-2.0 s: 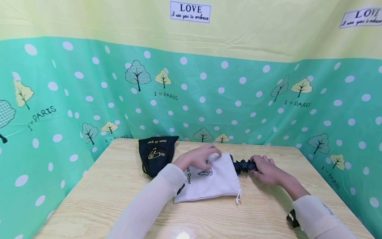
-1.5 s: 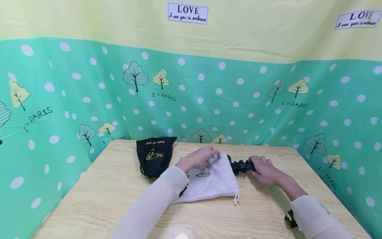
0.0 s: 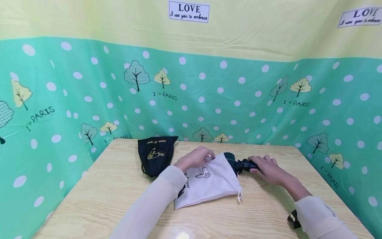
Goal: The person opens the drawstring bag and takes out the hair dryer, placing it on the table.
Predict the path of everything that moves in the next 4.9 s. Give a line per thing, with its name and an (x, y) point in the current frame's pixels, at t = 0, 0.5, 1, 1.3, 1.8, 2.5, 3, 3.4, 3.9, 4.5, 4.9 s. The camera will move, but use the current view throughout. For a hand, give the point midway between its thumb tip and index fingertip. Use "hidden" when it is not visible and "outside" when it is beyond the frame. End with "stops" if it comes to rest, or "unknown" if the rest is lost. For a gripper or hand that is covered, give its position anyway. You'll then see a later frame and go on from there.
dark green hair dryer: (236, 165) (237, 165) (237, 164) (237, 164) (237, 164) (237, 164) (238, 165) (238, 164) (244, 164) (257, 151) (270, 149)
white drawstring bag: (209, 181) (209, 182) (208, 183) (208, 183) (208, 181) (207, 179) (200, 175) stops
left hand: (210, 161) (206, 161) (217, 165) (223, 173) (227, 192) (220, 193) (210, 189) (213, 193) stops
right hand: (248, 166) (249, 164) (249, 164) (249, 164) (249, 164) (251, 166) (252, 166) (251, 166) (257, 166) (274, 160) (284, 161)

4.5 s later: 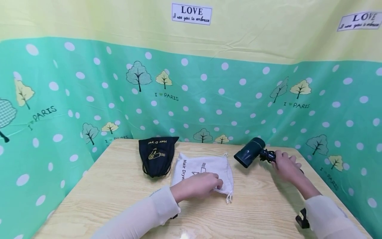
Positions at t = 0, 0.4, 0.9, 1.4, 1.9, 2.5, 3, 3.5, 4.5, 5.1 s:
dark green hair dryer: (258, 151) (271, 150) (281, 150) (283, 153) stops
white drawstring bag: (202, 175) (202, 175) (202, 175) (203, 175) (203, 175) (203, 175) (204, 177) (205, 178) (206, 177) (213, 173)
left hand: (215, 193) (215, 193) (215, 194) (215, 194) (215, 193) (216, 194) (217, 198) (218, 198) (214, 196) (205, 187)
right hand: (274, 161) (285, 162) (294, 162) (297, 165) (296, 166) (285, 157) (258, 156) (232, 159) (222, 169) (231, 166)

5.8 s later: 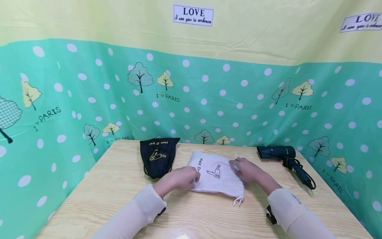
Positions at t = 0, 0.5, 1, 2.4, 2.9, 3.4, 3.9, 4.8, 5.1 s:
white drawstring bag: (215, 173) (216, 174) (220, 173) (237, 174) (242, 174) (245, 172) stops
left hand: (192, 185) (194, 187) (197, 186) (213, 186) (218, 185) (221, 183) stops
right hand: (231, 168) (233, 169) (236, 170) (253, 172) (259, 171) (263, 170) stops

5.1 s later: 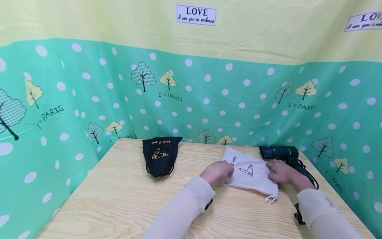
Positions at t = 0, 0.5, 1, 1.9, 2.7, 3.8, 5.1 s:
black drawstring bag: (161, 155) (161, 155) (161, 155) (161, 157) (162, 156) (173, 159) (194, 164)
left hand: (225, 181) (221, 175) (195, 163) (167, 149) (168, 151) (180, 154) (203, 161)

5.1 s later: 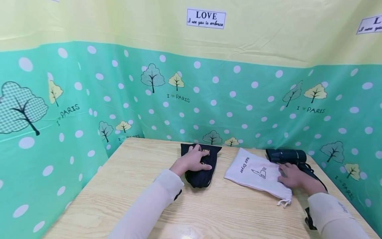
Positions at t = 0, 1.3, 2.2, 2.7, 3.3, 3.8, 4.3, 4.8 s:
black drawstring bag: (200, 164) (211, 175) stops
left hand: (209, 161) (221, 170) (224, 174) (222, 171) (214, 167) (210, 164) (209, 164) unknown
right hand: (279, 173) (279, 173) (279, 174) (267, 168) (247, 167) (230, 170) (217, 177) (212, 187)

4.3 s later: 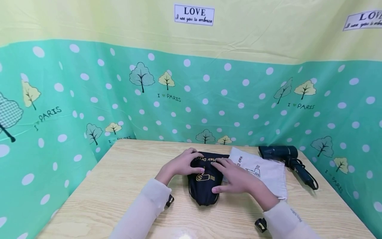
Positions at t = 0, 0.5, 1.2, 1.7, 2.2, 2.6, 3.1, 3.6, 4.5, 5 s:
black drawstring bag: (206, 177) (205, 177) (206, 174) (207, 167) (207, 163) (209, 158) (208, 155) stops
right hand: (210, 177) (206, 187) (205, 183) (207, 175) (206, 164) (207, 152) (208, 149) (211, 150) stops

